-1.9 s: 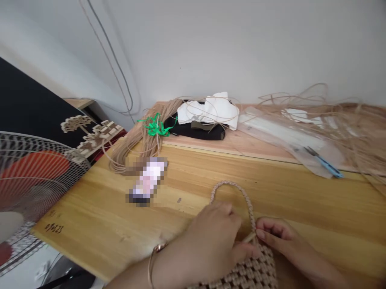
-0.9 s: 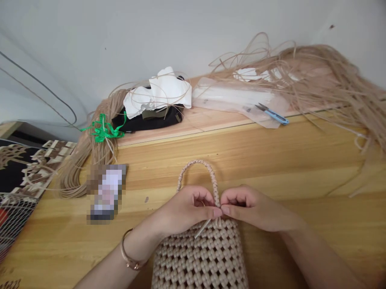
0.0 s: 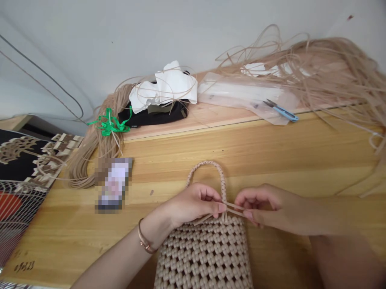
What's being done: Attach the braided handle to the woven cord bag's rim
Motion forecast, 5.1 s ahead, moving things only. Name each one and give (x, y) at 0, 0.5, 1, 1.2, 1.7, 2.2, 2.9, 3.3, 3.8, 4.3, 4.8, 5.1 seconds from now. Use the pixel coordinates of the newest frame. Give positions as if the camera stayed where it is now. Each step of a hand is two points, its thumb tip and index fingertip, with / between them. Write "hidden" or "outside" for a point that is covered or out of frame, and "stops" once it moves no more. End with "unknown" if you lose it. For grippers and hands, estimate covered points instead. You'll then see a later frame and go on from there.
woven cord bag with braided handle: (204, 249) (203, 253) (203, 255) (203, 256) (202, 257) (203, 256) (205, 256) (207, 254) stops
left hand: (235, 209)/(222, 214) (240, 216)/(226, 217) (238, 216)/(227, 218) (241, 217)/(228, 219) (240, 214)/(227, 218) (234, 216)/(228, 217) (233, 216)/(231, 216) (230, 209)/(228, 207) (227, 206)/(227, 207) (228, 209)/(231, 210) (227, 207)/(228, 203) (227, 207)/(228, 205)
right hand: (241, 214)/(240, 220) (243, 219)/(246, 232) (246, 221)/(247, 235) (245, 232)/(252, 241) (248, 229)/(257, 238) (250, 222)/(252, 233) (247, 223)/(239, 223) (248, 217)/(238, 209) (241, 208)/(231, 207) (239, 209)/(230, 209) (238, 204)/(227, 200) (236, 204)/(225, 200)

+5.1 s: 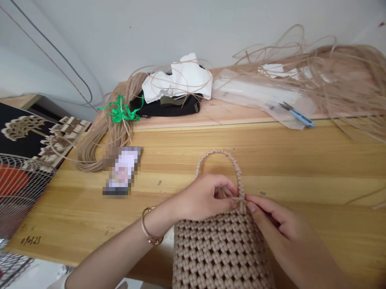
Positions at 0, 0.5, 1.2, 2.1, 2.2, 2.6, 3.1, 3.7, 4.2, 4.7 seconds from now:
woven cord bag with braided handle: (220, 245) (219, 247) (216, 249) (216, 252) (216, 252) (216, 254) (216, 253) (217, 251) (217, 252) (219, 255)
left hand: (239, 204)/(240, 201) (236, 206)/(237, 202) (240, 210)/(238, 211) (241, 215)/(244, 217) (241, 215)/(241, 217) (239, 213)/(238, 216) (233, 208)/(240, 218) (233, 216)/(237, 219) (240, 220)/(239, 222) (255, 220)/(238, 221)
right hand: (249, 201)/(235, 197) (247, 199)/(236, 202) (244, 205)/(241, 225) (248, 210)/(233, 203) (248, 211)/(232, 205) (245, 214)/(238, 215) (246, 217)/(238, 221) (246, 216)/(236, 221) (247, 220)/(242, 229) (247, 221)/(241, 231)

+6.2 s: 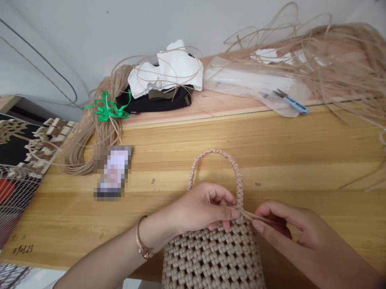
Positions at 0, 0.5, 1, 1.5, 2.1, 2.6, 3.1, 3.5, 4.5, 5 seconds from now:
left hand: (252, 215)/(237, 211) (253, 214)/(238, 213) (228, 214)/(230, 218) (252, 215)/(234, 216) (234, 206)/(235, 213) (237, 206)/(240, 211) (248, 229)/(240, 211) (253, 225)/(243, 216) (252, 216)/(242, 211) (248, 213)/(237, 206)
right hand: (252, 217)/(257, 237) (244, 211)/(241, 216) (238, 209)/(238, 212) (239, 210)/(240, 212) (240, 209)/(240, 210) (241, 211)/(240, 209) (242, 211)/(242, 213) (250, 219)/(246, 214) (264, 223)/(262, 236) (254, 237)/(242, 230)

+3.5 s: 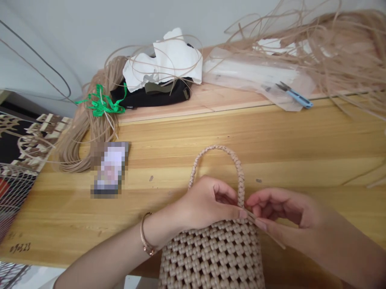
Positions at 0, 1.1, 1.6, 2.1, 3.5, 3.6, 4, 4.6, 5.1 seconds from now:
left hand: (254, 223)/(243, 214) (253, 214)/(242, 209) (249, 210)/(238, 204) (252, 211)/(236, 203) (233, 215)/(246, 201) (235, 217)/(246, 200) (237, 222)/(246, 206) (240, 219)/(244, 202) (239, 218)/(243, 202)
right hand: (251, 216)/(246, 212) (265, 220)/(263, 233) (255, 235)/(242, 227) unknown

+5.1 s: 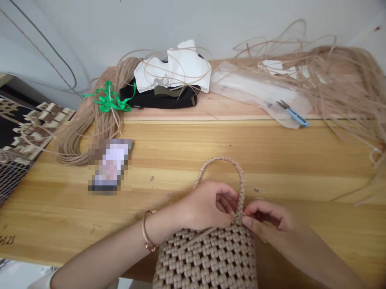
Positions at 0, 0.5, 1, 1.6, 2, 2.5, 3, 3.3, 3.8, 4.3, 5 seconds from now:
woven cord bag with braided handle: (206, 255) (207, 249) (205, 265) outside outside outside (210, 284) (212, 270) (215, 256) stops
left hand: (237, 225)/(242, 210) (197, 174)/(198, 175) (189, 191)/(187, 187) outside/(168, 266) unknown
right hand: (242, 216)/(243, 225) (244, 223)/(248, 231) (253, 232)/(258, 239) outside outside outside (267, 282)/(269, 284) (244, 227)/(249, 236) (242, 220)/(245, 227) (239, 218)/(243, 226) (246, 215)/(249, 225)

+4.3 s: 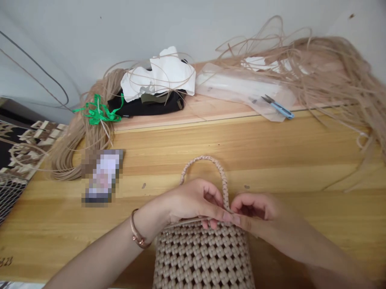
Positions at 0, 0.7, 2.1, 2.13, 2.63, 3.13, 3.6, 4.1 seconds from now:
left hand: (242, 225)/(224, 215) (240, 216)/(226, 211) (241, 218)/(229, 213) (241, 219)/(229, 213) (244, 221)/(229, 213) (243, 223)/(230, 215) (246, 225)/(233, 217) (244, 243)/(236, 219)
right hand: (227, 217)/(233, 224) (235, 213)/(240, 223) (244, 228)/(244, 233) (244, 228)/(244, 233) (245, 230)/(246, 231) (240, 226)/(233, 214) (239, 222)/(235, 209) (237, 209)/(231, 201)

